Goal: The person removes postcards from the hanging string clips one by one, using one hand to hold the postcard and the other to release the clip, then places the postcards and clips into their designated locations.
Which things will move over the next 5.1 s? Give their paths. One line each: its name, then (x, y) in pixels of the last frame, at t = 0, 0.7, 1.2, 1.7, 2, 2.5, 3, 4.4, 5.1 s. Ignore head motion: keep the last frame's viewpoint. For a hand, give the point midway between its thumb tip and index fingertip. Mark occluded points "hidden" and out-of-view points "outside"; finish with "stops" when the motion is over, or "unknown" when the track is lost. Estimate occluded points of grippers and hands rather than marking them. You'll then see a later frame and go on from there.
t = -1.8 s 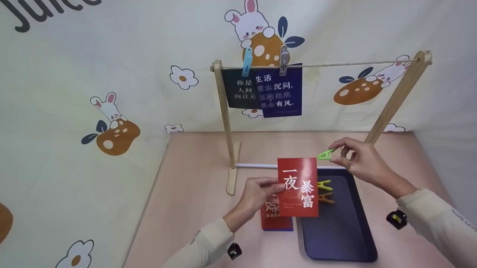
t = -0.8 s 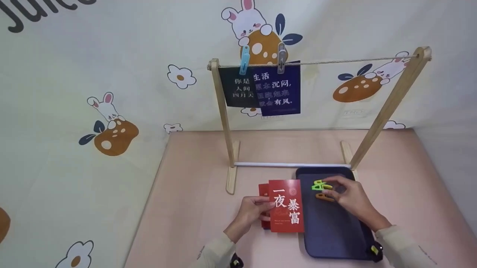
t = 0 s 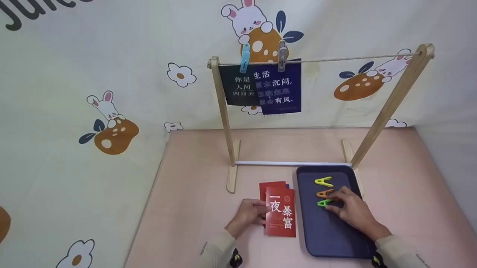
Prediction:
left hand: (267, 209) (263, 204) (262, 207) (261, 204) (262, 200) (261, 190) (259, 175) (259, 124) (256, 104)
right hand: (324, 205) (329, 210) (328, 208) (324, 208) (323, 202) (322, 188) (326, 166) (315, 93) (307, 52)

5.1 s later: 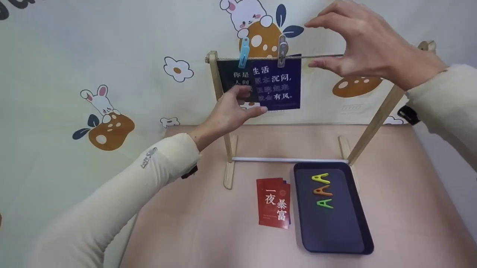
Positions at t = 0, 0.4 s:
right hand: (307, 47) (290, 45)

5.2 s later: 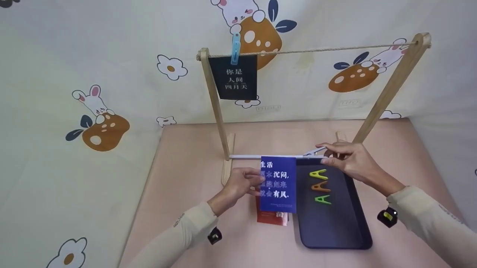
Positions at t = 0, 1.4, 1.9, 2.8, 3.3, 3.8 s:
dark blue postcard: (278, 185) (278, 203) (275, 200) stops
gray clip: (315, 154) (319, 205) stops
left hand: (261, 179) (263, 198) (260, 196) (256, 193) (253, 182) (244, 168)
right hand: (316, 155) (320, 208) (326, 210) (323, 204) (323, 194) (323, 180)

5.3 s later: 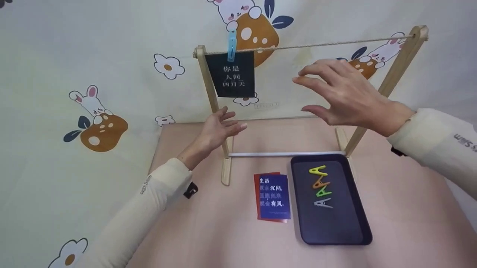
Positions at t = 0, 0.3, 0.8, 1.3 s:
left hand: (233, 118) (237, 116) (240, 108) (238, 101)
right hand: (296, 96) (285, 79) (264, 60) (242, 48)

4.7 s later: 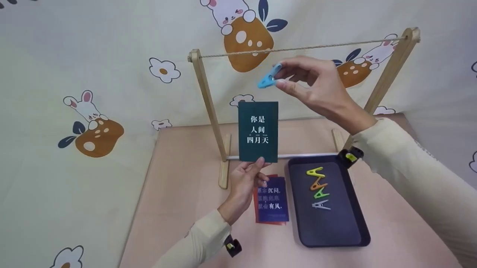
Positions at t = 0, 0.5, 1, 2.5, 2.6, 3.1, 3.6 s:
dark green postcard: (258, 132) (263, 147) (261, 166) (266, 197) stops
light blue clip: (270, 77) (280, 115) (290, 143) (313, 209) (314, 210) (321, 212) (322, 213)
left hand: (261, 161) (265, 174) (263, 192) (268, 219) (268, 220) (271, 220) (272, 220)
right hand: (273, 78) (283, 117) (292, 147) (313, 213) (315, 214) (325, 217) (327, 218)

